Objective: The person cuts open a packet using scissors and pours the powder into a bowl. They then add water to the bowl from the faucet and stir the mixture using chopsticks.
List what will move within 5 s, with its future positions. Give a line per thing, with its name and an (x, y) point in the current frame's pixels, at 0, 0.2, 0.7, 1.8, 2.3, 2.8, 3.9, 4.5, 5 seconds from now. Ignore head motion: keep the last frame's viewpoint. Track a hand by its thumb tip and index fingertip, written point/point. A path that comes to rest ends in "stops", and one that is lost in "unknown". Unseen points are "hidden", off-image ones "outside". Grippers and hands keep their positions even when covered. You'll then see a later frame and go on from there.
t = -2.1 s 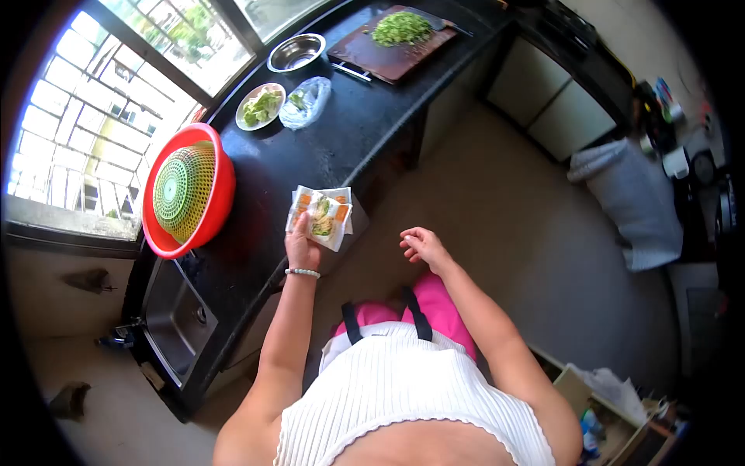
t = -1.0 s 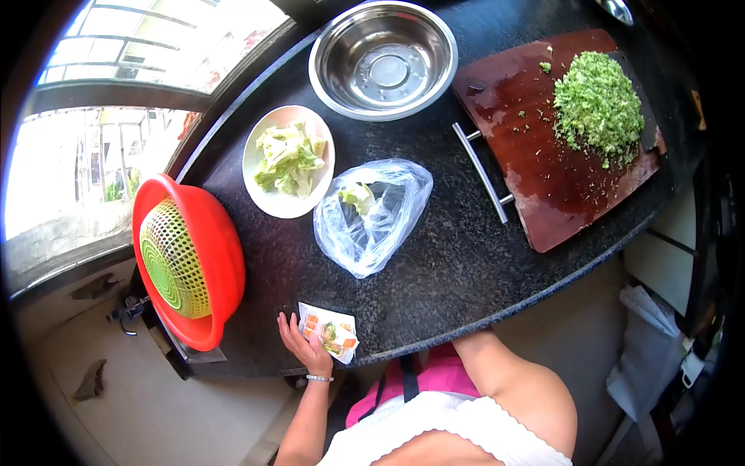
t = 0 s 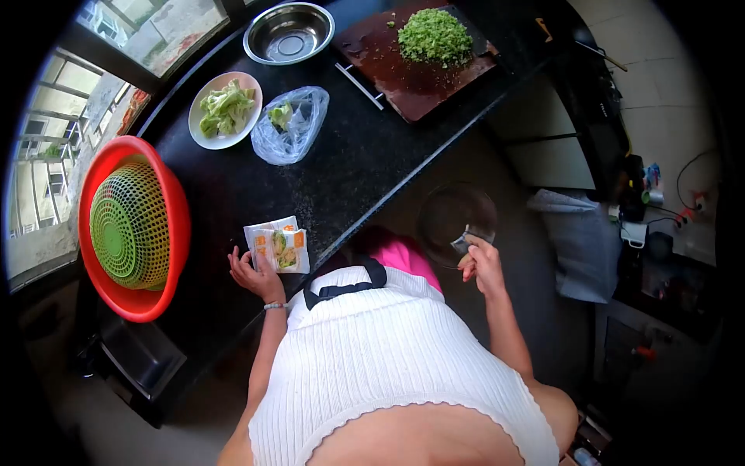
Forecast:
white and orange powder packet: (281, 249) (281, 249) (265, 246) (288, 253) (278, 268) (279, 271) (301, 272) (285, 262) (395, 273)
white and orange powder packet: (272, 239) (272, 239) (272, 239) (272, 239) (272, 239) (272, 239) (272, 239) (269, 244) (377, 247)
clear glass bowl: (456, 224) (404, 193) (351, 153) stops
left hand: (257, 254)/(250, 253) (240, 254)/(238, 254) (229, 256)/(229, 250) (277, 277)/(269, 270) (266, 286)/(257, 284) (270, 286)/(265, 284) (287, 287)/(282, 285) (285, 240)/(285, 238) (376, 268)/(377, 267)
right hand: (473, 247)/(464, 238) (428, 217)/(420, 207) (375, 177)/(368, 176) (287, 261)/(289, 258) (272, 281)/(275, 276) (272, 289)/(273, 284) (294, 282)/(298, 281) (301, 249)/(302, 245) (426, 267)/(428, 264)

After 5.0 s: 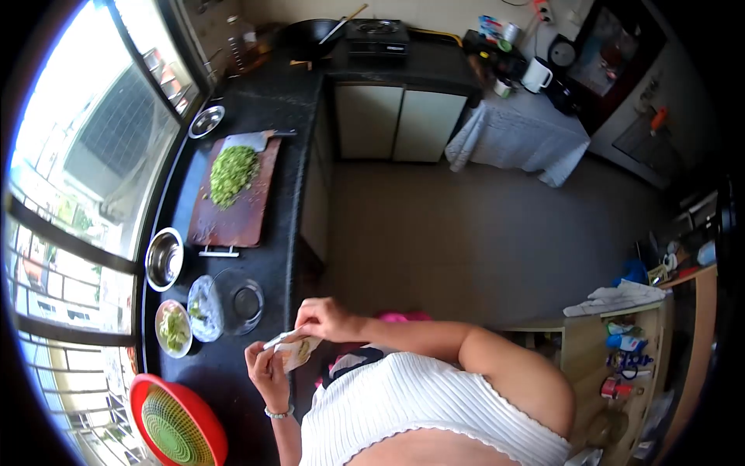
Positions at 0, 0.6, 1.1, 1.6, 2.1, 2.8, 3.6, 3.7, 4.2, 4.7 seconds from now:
white and orange powder packet: (298, 348) (551, 243) (578, 170) (614, 177) (641, 181) (669, 228) (687, 303) (687, 309) (686, 352) (685, 377)
white and orange powder packet: (279, 341) (531, 226) (581, 165) hidden hidden hidden hidden hidden (688, 353) (686, 379)
left hand: (278, 355)/(276, 354) (519, 223)/(522, 219) (575, 163)/(577, 162) (614, 172)/(614, 172) (641, 177)/(642, 177) (669, 226)/(669, 226) (687, 302)/(687, 303) (687, 309)/(687, 311) (688, 353)/(688, 354) (688, 374)/(687, 375)
right hand: (301, 329)/(302, 326) (538, 216)/(542, 219) (583, 169)/(583, 172) (617, 179)/(618, 183) (642, 183)/(641, 184) (671, 232)/(671, 233) (687, 301)/(686, 303) (688, 309)/(687, 311) (684, 376)/(683, 377) unknown

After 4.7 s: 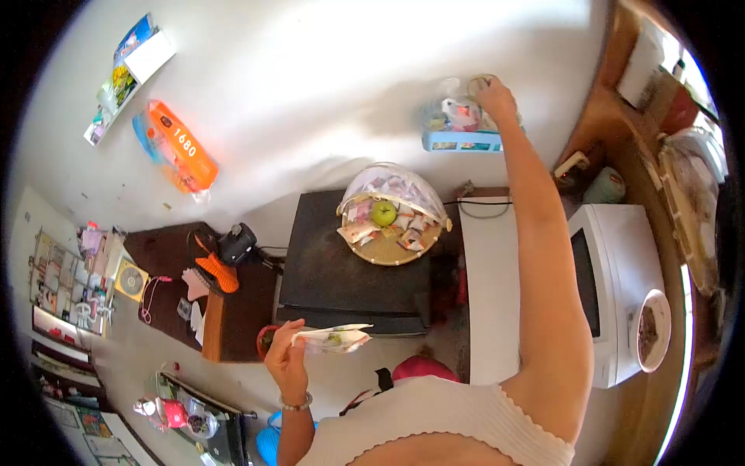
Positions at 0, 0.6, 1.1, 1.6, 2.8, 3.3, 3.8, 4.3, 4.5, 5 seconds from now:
white and orange powder packet: (334, 340) (368, 386) outside outside hidden hidden hidden hidden hidden hidden
white and orange powder packet: (333, 333) (373, 384) hidden hidden hidden hidden hidden hidden hidden hidden
yellow-handled scissors: (481, 97) (432, 377) outside hidden hidden hidden hidden hidden hidden hidden
left hand: (300, 339)/(303, 333) (350, 356)/(362, 355) outside outside unknown
right hand: (477, 90)/(487, 82) (472, 331)/(488, 307) outside unknown

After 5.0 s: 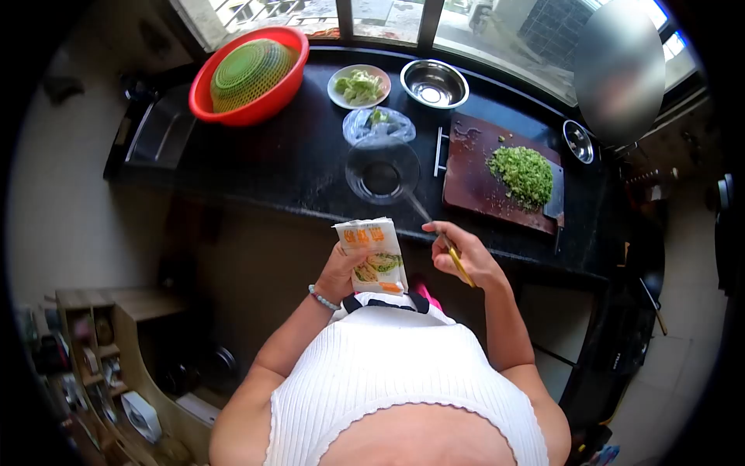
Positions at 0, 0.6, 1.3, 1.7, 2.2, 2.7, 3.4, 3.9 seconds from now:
white and orange powder packet: (374, 256) (370, 187) (388, 193) (383, 199) (348, 207) (303, 198) (352, 134) (355, 133)
white and orange powder packet: (370, 252) (369, 182) (386, 189) (381, 195) (346, 203) (301, 195) (353, 131) (355, 130)
yellow-handled scissors: (442, 236) (414, 201) (429, 203) (430, 189) (385, 191) (321, 178) (369, 121) (370, 117)
left hand: (367, 251)/(376, 236) (374, 185)/(379, 174) (390, 193)/(392, 181) (380, 187)/(384, 183) (346, 195)/(349, 190) (302, 185)/(308, 182) (362, 122)/(366, 129) (363, 122)/(365, 130)
right hand: (430, 261)/(429, 230) (405, 224)/(410, 205) (430, 237)/(428, 219) (428, 218)/(433, 203) (383, 219)/(396, 205) (323, 201)/(345, 195) (362, 125)/(383, 149) (363, 124)/(384, 149)

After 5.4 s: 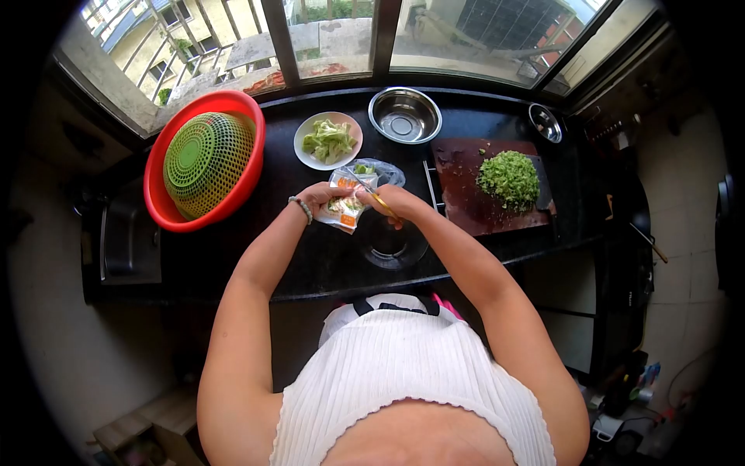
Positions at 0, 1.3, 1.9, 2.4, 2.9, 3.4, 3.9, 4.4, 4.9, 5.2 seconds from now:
white and orange powder packet: (343, 202) (370, 233) (383, 232) (394, 215) (391, 223) (398, 225) (394, 225) (401, 226) stops
white and orange powder packet: (343, 198) (368, 227) (382, 228) (392, 210) (390, 214) (397, 219) stops
yellow-handled scissors: (370, 191) (462, 212) stops
left hand: (352, 188)/(354, 193) (366, 216)/(369, 214) (388, 223)/(378, 217) (390, 225)/(378, 212) (374, 228)/(370, 218) (384, 230)/(385, 220) (387, 229)/(386, 218) (399, 228)/(399, 216) (393, 236)/(385, 221) (391, 232)/(385, 226)
right hand: (358, 194)/(381, 212) (470, 226)/(474, 205) (403, 200)/(393, 196) (405, 209)/(402, 207) (414, 216)/(408, 212) (417, 220)/(408, 213) (416, 225)/(405, 214) (413, 225)/(403, 214) (421, 222)/(411, 210) (420, 224)/(409, 214)

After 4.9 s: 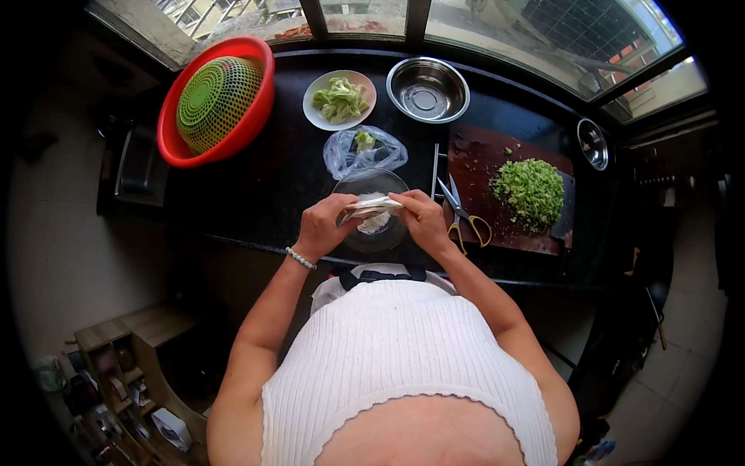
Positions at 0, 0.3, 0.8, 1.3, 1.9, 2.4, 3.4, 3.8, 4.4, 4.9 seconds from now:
left hand: (361, 218)/(356, 200) (359, 213)/(354, 205) (356, 211)/(354, 200) (347, 215)/(346, 209) (354, 212)/(355, 200) (352, 206)/(353, 202) (359, 212)/(357, 203) (369, 216)/(365, 206) (359, 206)/(359, 196) (358, 203)/(358, 192)

